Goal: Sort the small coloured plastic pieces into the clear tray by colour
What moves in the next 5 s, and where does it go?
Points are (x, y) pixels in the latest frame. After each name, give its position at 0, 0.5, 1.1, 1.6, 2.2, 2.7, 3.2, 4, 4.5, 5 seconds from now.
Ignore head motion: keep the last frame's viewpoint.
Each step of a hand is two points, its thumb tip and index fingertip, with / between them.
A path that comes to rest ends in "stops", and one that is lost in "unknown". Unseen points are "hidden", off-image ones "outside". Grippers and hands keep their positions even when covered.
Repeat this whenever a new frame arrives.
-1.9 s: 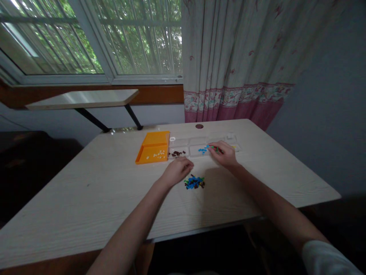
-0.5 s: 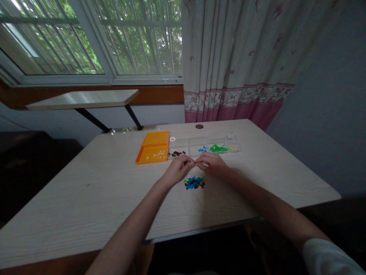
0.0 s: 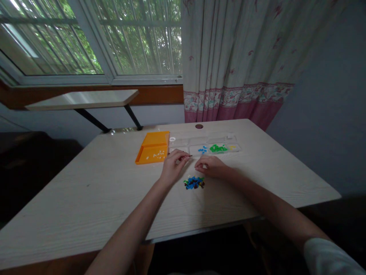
small brown plastic piece: (190, 156) (180, 151) hidden hidden hidden hidden hidden hidden hidden hidden
small yellow plastic piece: hidden (195, 175) (195, 160) (194, 161) (200, 155) (205, 151) (230, 145) hidden hidden hidden
left hand: (189, 158)/(190, 157) (179, 153)/(179, 153) (194, 163)/(194, 164) (196, 165)/(194, 165) (193, 169)/(191, 171) (189, 170)/(191, 172) (188, 170)/(189, 171) (191, 165)/(191, 166) (193, 165)/(193, 165) (190, 161)/(190, 161)
right hand: (197, 169)/(196, 169) (197, 175)/(195, 176) (196, 162)/(196, 162) (196, 163)/(195, 162) (202, 157)/(200, 157) (207, 153)/(204, 152) (232, 144)/(231, 144) (198, 167)/(195, 163) (197, 166)/(196, 164) (201, 171)/(200, 171)

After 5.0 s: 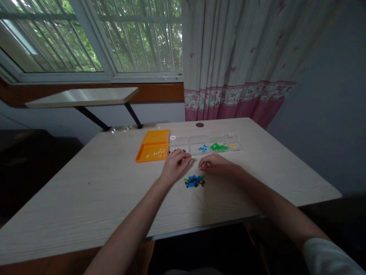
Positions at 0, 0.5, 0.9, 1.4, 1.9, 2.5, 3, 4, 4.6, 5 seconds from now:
small white plastic piece: (193, 157) (191, 155) (161, 152) hidden hidden hidden hidden hidden hidden hidden
small green plastic piece: hidden hidden (202, 174) (198, 164) (197, 164) (195, 163) (206, 148) (223, 142) hidden hidden
small blue plastic piece: hidden hidden hidden hidden hidden hidden hidden (194, 174) (194, 160) (195, 160)
left hand: (191, 159)/(191, 159) (189, 157)/(189, 156) (162, 151)/(159, 153) (191, 166)/(192, 166) (193, 166)/(193, 167) (193, 165)/(193, 165) (193, 175)/(193, 177) (194, 172)/(195, 173) (196, 159)/(193, 163) (195, 160)/(193, 165)
right hand: (201, 169)/(200, 169) (205, 177)/(204, 176) (206, 174)/(204, 173) (199, 164)/(199, 165) (196, 164)/(197, 165) (196, 164)/(196, 163) (206, 151)/(205, 149) (225, 142)/(224, 141) (195, 164)/(195, 161) (198, 161)/(197, 160)

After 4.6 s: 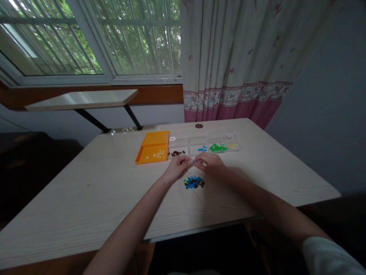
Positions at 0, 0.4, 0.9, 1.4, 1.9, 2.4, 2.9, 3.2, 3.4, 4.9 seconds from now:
small blue plastic piece: (193, 161) (194, 161) (207, 148) (207, 146) hidden hidden hidden hidden hidden hidden
small blue plastic piece: hidden hidden hidden (194, 176) (194, 169) (194, 163) (199, 155) (203, 151) (203, 151) hidden
small blue plastic piece: hidden hidden hidden hidden hidden hidden hidden (195, 177) (196, 177) (201, 154)
left hand: (195, 160)/(192, 164) (194, 161)/(192, 166) (190, 176)/(193, 176) (189, 175)/(194, 176) (191, 170)/(193, 170) (192, 165)/(192, 166) (191, 165)/(192, 165) (194, 173)/(197, 175) (193, 175)/(197, 177) (191, 172)/(192, 172)
right hand: (194, 165)/(194, 162) (197, 162)/(196, 161) (209, 151)/(207, 149) (210, 147)/(209, 146) (209, 148)/(207, 147) (196, 167)/(195, 166) (201, 157)/(199, 156) (205, 153)/(202, 151) (205, 153)/(202, 152) (203, 156)/(201, 155)

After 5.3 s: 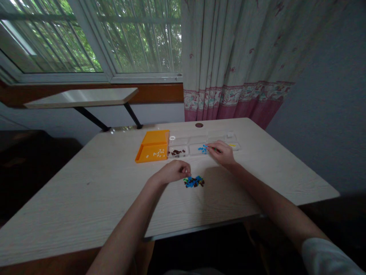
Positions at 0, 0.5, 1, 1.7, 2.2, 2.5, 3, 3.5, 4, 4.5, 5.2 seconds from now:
small blue plastic piece: (189, 177) (189, 172) (192, 165) (198, 154) (205, 148) (205, 148) hidden hidden hidden hidden hidden
small blue plastic piece: hidden hidden hidden hidden hidden hidden (190, 172) (192, 169) (193, 166) (206, 149) (207, 147)
left hand: (189, 175)/(188, 176) (187, 171)/(188, 172) (190, 166)/(190, 166) (193, 171)/(192, 170) (190, 175)/(190, 175) (192, 179)/(191, 175) (189, 171)/(190, 174) (187, 173)/(187, 175) (193, 168)/(191, 168) (180, 180)/(181, 179) (181, 177)/(182, 176)
right hand: (208, 148)/(205, 147) (207, 148)/(205, 146) (200, 160)/(197, 158) (201, 156)/(199, 155) (207, 149)/(205, 148) (208, 149)/(205, 148) (207, 148)/(206, 146) (201, 158)/(199, 158) (196, 168)/(194, 168) (208, 151)/(206, 149) (208, 148)/(206, 146)

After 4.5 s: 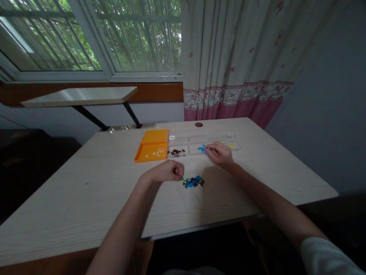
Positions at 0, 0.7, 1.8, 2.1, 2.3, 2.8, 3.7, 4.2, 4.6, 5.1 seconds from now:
small green plastic piece: (184, 180) (183, 176) (197, 155) (208, 146) (208, 146) (217, 141) hidden hidden hidden hidden
small white plastic piece: hidden hidden hidden hidden hidden hidden hidden (191, 167) (193, 161) (189, 154)
left hand: (179, 180)/(180, 179) (180, 177)/(181, 176) (189, 172)/(181, 175) (186, 178)/(180, 179) (185, 176)/(181, 178) (181, 177)/(182, 178) (183, 178)/(186, 179) (193, 166)/(190, 170) (193, 162)/(191, 163) (187, 155)/(187, 155)
right hand: (207, 150)/(205, 148) (208, 147)/(206, 146) (199, 156)/(198, 156) (209, 147)/(207, 146) (209, 147)/(207, 146) (219, 141)/(217, 140) (196, 167)/(194, 168) (194, 169)/(193, 168) (193, 163)/(192, 163) (206, 186)/(196, 174)

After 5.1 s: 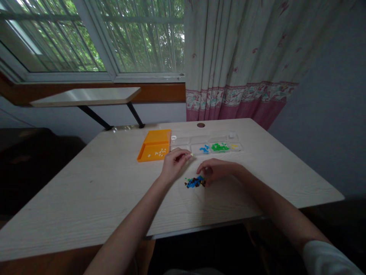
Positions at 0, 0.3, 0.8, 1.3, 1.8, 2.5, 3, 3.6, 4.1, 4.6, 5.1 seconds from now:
small white plastic piece: (192, 154) (190, 153) (159, 150) hidden hidden hidden hidden hidden hidden hidden hidden
small brown plastic piece: hidden hidden hidden (202, 181) (200, 172) (198, 161) (193, 154) (176, 149) hidden hidden hidden
small white plastic piece: hidden hidden hidden hidden hidden hidden hidden (201, 171) (197, 159) (197, 160) (189, 154)
left hand: (190, 155)/(190, 156) (189, 154)/(189, 154) (159, 151)/(156, 151) (181, 158)/(184, 157) (192, 165)/(195, 165) (194, 163)/(194, 162) (190, 158)/(190, 156) (175, 150)/(174, 151) (194, 163)/(195, 163) (195, 164)/(195, 164) (188, 156)/(188, 154)
right hand: (208, 186)/(198, 175) (207, 187)/(198, 176) (207, 186)/(205, 182) (206, 185)/(203, 182) (200, 173)/(200, 172) (197, 164)/(198, 164) (206, 186)/(203, 183) (201, 173)/(202, 172) (199, 161)/(198, 160) (197, 164)/(197, 160) (205, 188)/(206, 182)

